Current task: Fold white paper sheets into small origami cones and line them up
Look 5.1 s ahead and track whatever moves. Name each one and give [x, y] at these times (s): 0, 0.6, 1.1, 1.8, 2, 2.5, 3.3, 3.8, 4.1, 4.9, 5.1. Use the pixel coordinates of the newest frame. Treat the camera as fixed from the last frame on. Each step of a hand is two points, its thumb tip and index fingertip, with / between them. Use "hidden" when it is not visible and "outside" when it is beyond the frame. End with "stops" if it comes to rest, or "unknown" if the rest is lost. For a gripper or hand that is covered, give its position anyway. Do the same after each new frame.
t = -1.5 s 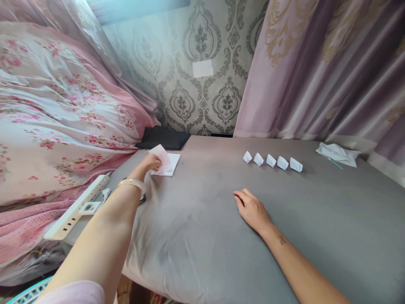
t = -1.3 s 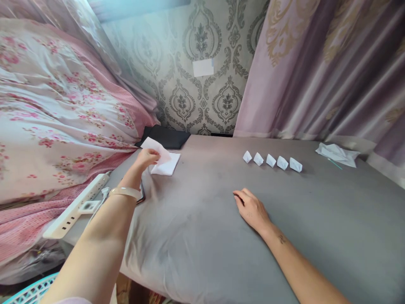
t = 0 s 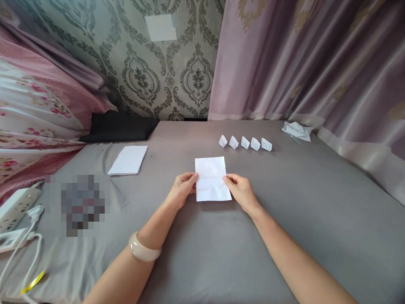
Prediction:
left hand: [203, 174]/[203, 178] [192, 188]/[202, 182] [197, 187]/[203, 188] [201, 182]/[197, 188] [201, 182]/[197, 188] [199, 182]/[203, 175] [186, 198]/[205, 190] [187, 194]/[195, 198] [196, 193]/[206, 188] [201, 193]/[213, 186] [206, 190]/[215, 184]
right hand: [223, 178]/[221, 178] [230, 189]/[220, 182] [228, 192]/[221, 188] [225, 181]/[228, 190] [225, 181]/[228, 189] [226, 182]/[229, 186] [205, 203]/[210, 184] [230, 172]/[227, 167] [224, 178]/[219, 169] [227, 183]/[226, 181] [225, 182]/[224, 181]

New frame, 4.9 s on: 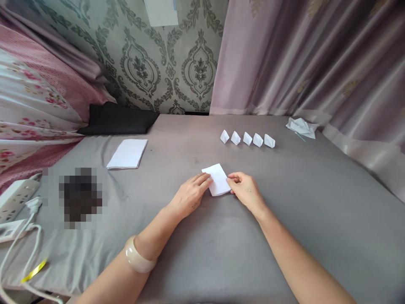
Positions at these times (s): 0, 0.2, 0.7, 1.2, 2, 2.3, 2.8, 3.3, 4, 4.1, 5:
left hand: [201, 189]/[214, 182] [206, 187]/[216, 181] [203, 180]/[213, 173] [207, 186]/[212, 182] [209, 188]/[211, 191] [209, 183]/[208, 187] [208, 179]/[206, 186] [208, 178]/[205, 186] [206, 177]/[204, 187] [206, 177]/[204, 187] [206, 177]/[202, 183]
right hand: [228, 179]/[227, 178] [225, 178]/[225, 177] [233, 187]/[218, 168] [232, 186]/[216, 178] [226, 188]/[218, 187] [224, 181]/[224, 191] [223, 178]/[224, 186] [223, 177]/[226, 185] [223, 176]/[226, 182] stops

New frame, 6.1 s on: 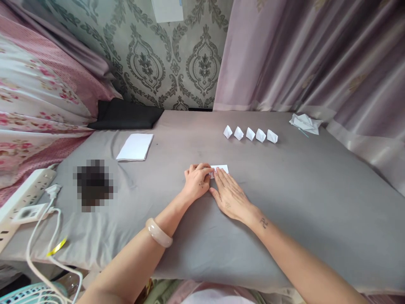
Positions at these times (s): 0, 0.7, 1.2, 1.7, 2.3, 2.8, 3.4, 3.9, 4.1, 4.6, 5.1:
white paper sheet: [219, 170] [218, 171] [220, 168] [217, 172] [219, 172] [215, 164] [211, 162] [210, 167] stops
left hand: [208, 175]/[215, 171] [207, 178]/[215, 172] [214, 175]/[214, 175] [211, 176]/[208, 167] [212, 178]/[210, 170] [211, 170]/[211, 170] [201, 178]/[214, 165] [202, 178]/[212, 174] [205, 180]/[213, 179] [207, 177]/[209, 178] [206, 175]/[207, 178]
right hand: [211, 190]/[214, 172] [215, 190]/[220, 175] [216, 182]/[215, 168] [218, 182]/[224, 167] [221, 178]/[221, 163] [227, 172]/[223, 159] [225, 169]/[217, 170] [228, 178]/[213, 169] [227, 179]/[211, 171] [220, 175]/[218, 178] [219, 171]/[222, 176]

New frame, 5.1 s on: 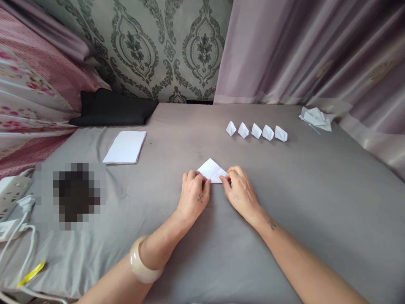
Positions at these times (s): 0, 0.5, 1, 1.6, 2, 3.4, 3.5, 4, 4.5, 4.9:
left hand: [207, 181]/[208, 184] [208, 181]/[208, 184] [202, 181]/[206, 182] [208, 180]/[207, 183] [207, 180]/[213, 175] [205, 180]/[201, 165] [205, 175]/[202, 169] [204, 175]/[204, 168] [207, 191]/[215, 185] [216, 183]/[218, 185]
right hand: [222, 177]/[225, 181] [222, 176]/[225, 181] [221, 177]/[225, 181] [222, 176]/[225, 180] [222, 176]/[225, 180] [213, 195]/[219, 185] [215, 194]/[219, 183] [219, 188]/[212, 178] [232, 184]/[217, 181] [233, 186]/[219, 187]

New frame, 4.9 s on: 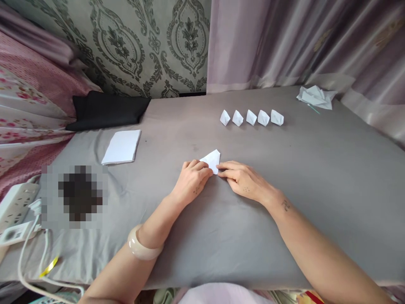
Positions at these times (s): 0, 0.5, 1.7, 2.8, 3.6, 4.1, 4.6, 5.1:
left hand: [211, 173]/[214, 175] [210, 168]/[210, 170] [207, 165]/[203, 168] [218, 180]/[217, 168] [197, 171]/[199, 167] [204, 169]/[209, 169] [210, 174]/[210, 175] [210, 168]/[210, 163]
right hand: [228, 175]/[215, 177] [231, 175]/[216, 177] [227, 174]/[213, 175] [226, 177]/[211, 176] [219, 184]/[208, 178] [221, 177]/[207, 173] [222, 169]/[208, 167] [218, 162]/[215, 155]

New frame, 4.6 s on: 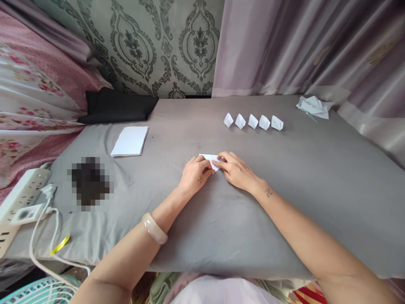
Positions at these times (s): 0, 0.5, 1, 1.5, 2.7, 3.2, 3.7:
left hand: [212, 171]/[212, 172] [213, 165]/[212, 161] [213, 167]/[210, 156] [213, 168]/[210, 154] [209, 160]/[211, 163] [205, 163]/[210, 165] [201, 163]/[208, 166]
right hand: [224, 167]/[211, 165] [220, 160]/[218, 154] [221, 161]/[218, 156] [221, 162]/[219, 158] [217, 162]/[212, 163] [223, 164]/[216, 167] [226, 166]/[220, 169]

